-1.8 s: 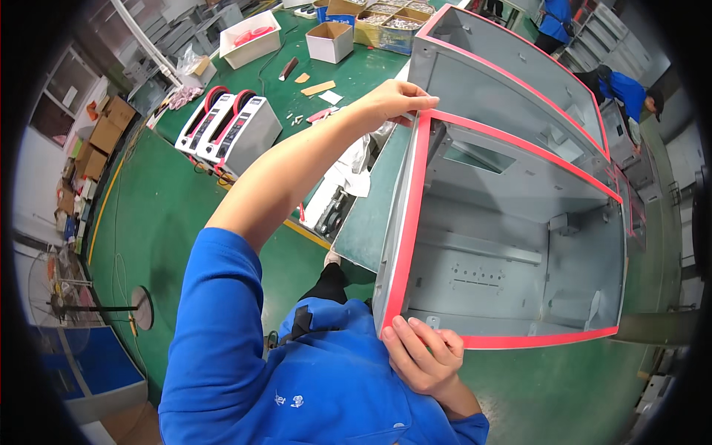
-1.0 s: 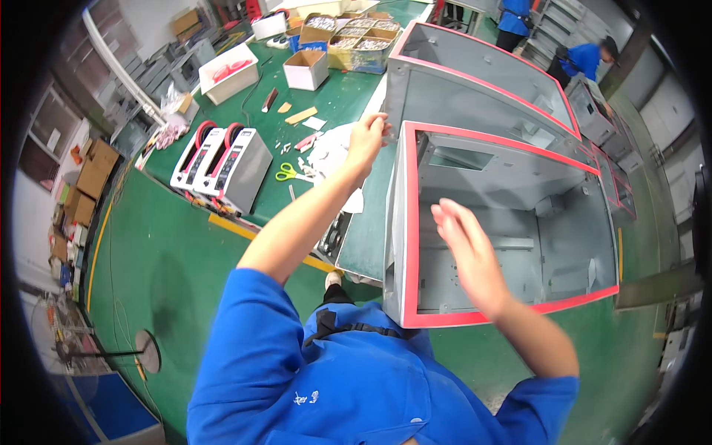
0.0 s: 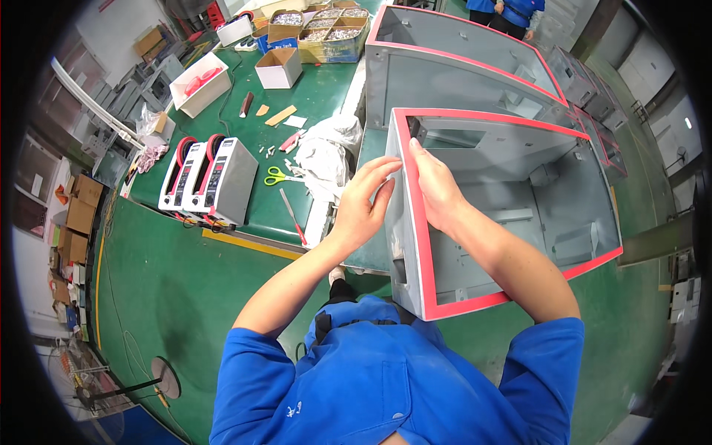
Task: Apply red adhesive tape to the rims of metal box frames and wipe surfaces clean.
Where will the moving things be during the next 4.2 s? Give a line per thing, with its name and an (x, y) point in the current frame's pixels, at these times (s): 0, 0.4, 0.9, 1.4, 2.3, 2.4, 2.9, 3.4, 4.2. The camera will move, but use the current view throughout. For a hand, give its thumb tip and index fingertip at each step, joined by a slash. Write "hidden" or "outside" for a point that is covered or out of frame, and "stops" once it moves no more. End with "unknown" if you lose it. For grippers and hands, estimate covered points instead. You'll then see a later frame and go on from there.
left hand: (389, 183)/(399, 163) (395, 199)/(416, 174) (397, 205)/(416, 182) (393, 168)/(410, 145) (402, 290)/(423, 268) (409, 308)/(427, 288) (410, 326)/(425, 322) (416, 333)/(420, 323) (423, 321)/(419, 289)
right hand: (416, 140)/(396, 145) (415, 139)/(394, 145) (416, 138)/(399, 147) (495, 181)/(464, 175) (498, 210)/(462, 206) (493, 215)/(458, 210) (363, 228)/(358, 187) (350, 135)/(359, 106) (385, 331)/(364, 295)

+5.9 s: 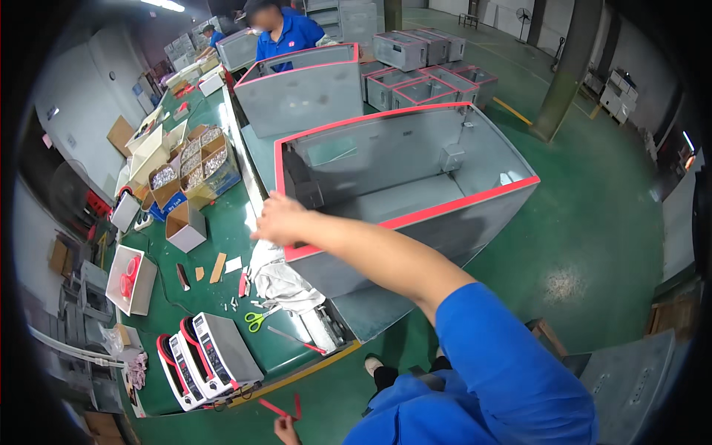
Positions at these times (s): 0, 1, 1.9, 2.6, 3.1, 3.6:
strip of red adhesive tape: (280, 409) (531, 221) (490, 137) (489, 139) stops
left hand: (284, 412)/(285, 414) (516, 259)/(513, 248) (511, 203)/(510, 195) (525, 196)/(525, 201) (533, 199)/(535, 206) (534, 200)/(536, 205)
right hand: (258, 241)/(266, 227) (550, 192)/(549, 188) (477, 99)/(472, 99) (458, 101)/(456, 103) (462, 108)/(459, 107) (461, 108)/(459, 110)

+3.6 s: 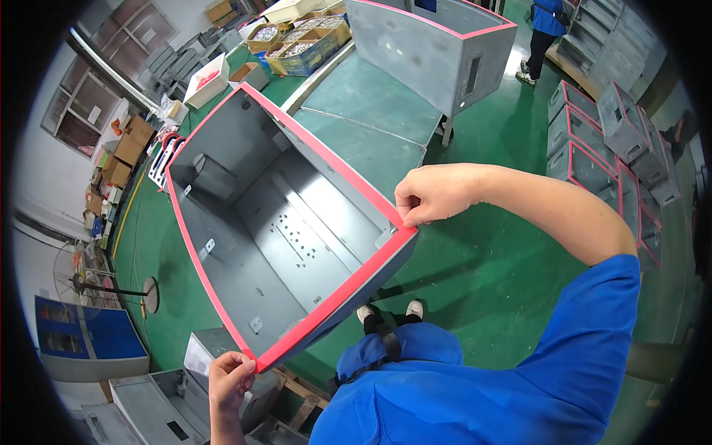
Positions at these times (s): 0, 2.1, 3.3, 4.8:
strip of red adhesive tape: (339, 298) (337, 304) (329, 310) (340, 300)
left hand: (250, 363)/(248, 365) (253, 362)/(251, 365) (264, 358)/(262, 361) (256, 363)/(247, 355)
right hand: (411, 224)/(416, 221) (417, 220)/(413, 215) (423, 208)/(422, 201) (419, 222)/(409, 214)

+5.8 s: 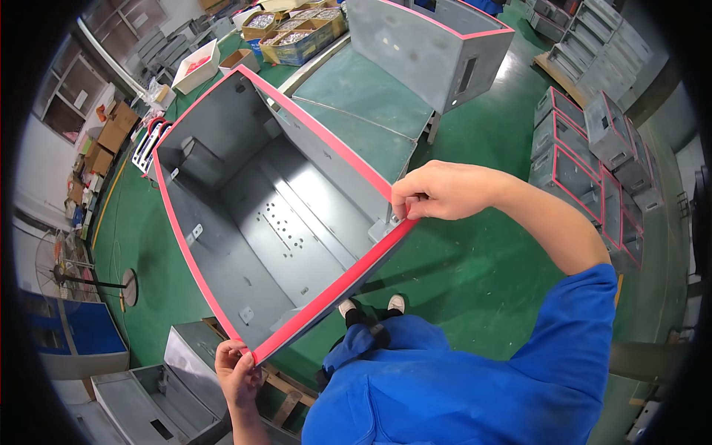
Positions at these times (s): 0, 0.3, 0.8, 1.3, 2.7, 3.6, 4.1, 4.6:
strip of red adhesive tape: (336, 291) (339, 289) (338, 287) (339, 285) (341, 286) (297, 317) stops
left hand: (248, 354)/(239, 346) (247, 355)/(239, 346) (248, 355)/(239, 346) (247, 357)/(238, 346) (249, 357)/(240, 347) (268, 360)/(280, 344) (245, 306)/(270, 293) (322, 292)/(350, 283)
right hand: (415, 213)/(409, 214) (414, 211)/(409, 211) (413, 212)/(410, 212) (414, 215)/(411, 214) (423, 197)/(419, 198) (433, 197)/(430, 201) (442, 189)/(438, 200) (443, 191)/(433, 195)

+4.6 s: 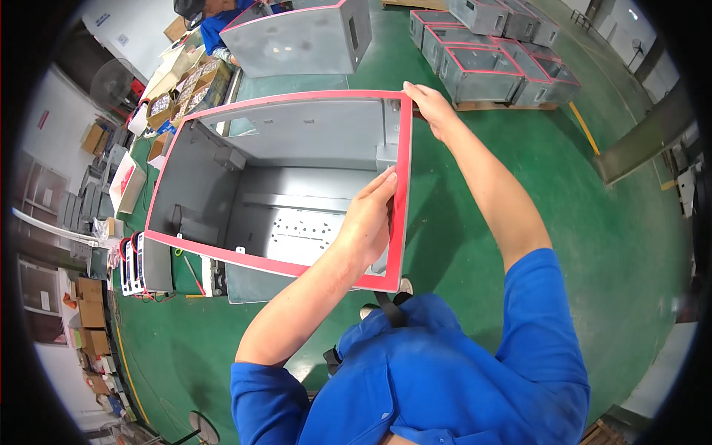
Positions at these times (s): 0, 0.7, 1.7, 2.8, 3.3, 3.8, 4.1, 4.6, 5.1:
left hand: (394, 177)/(404, 169) (399, 179)/(401, 172) (395, 195)/(405, 193) (369, 296)/(363, 259) (379, 304)/(382, 278) (390, 304)/(400, 288) (387, 312)/(405, 296) (257, 310)/(254, 299) (148, 216)/(138, 200)
right hand: (406, 85)/(402, 96) (424, 157)/(403, 142) (413, 207)/(398, 192) (411, 270)/(396, 262) (407, 276)/(397, 267) (425, 107)/(404, 86) (426, 154)/(406, 126) (380, 322)/(395, 284) (385, 132)/(421, 101)

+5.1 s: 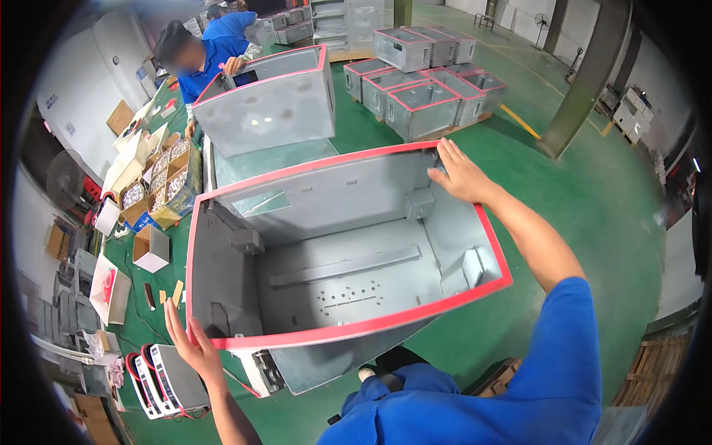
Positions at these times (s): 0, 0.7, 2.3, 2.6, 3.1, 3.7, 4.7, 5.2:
gray metal box with red-taped rim: (339, 250) (339, 250) (305, 215) (290, 160) (339, 224) stops
left hand: (190, 322)/(171, 304) (193, 320)/(180, 295) (186, 324)/(182, 307) (160, 224)/(159, 213) (239, 252)/(237, 238) (317, 240)/(315, 224) outside (462, 443)/(453, 443)
right hand: (431, 176)/(443, 144) (473, 256)/(483, 214) (495, 208)/(492, 196) (386, 119)/(383, 113) (468, 399)/(466, 396) outside outside outside

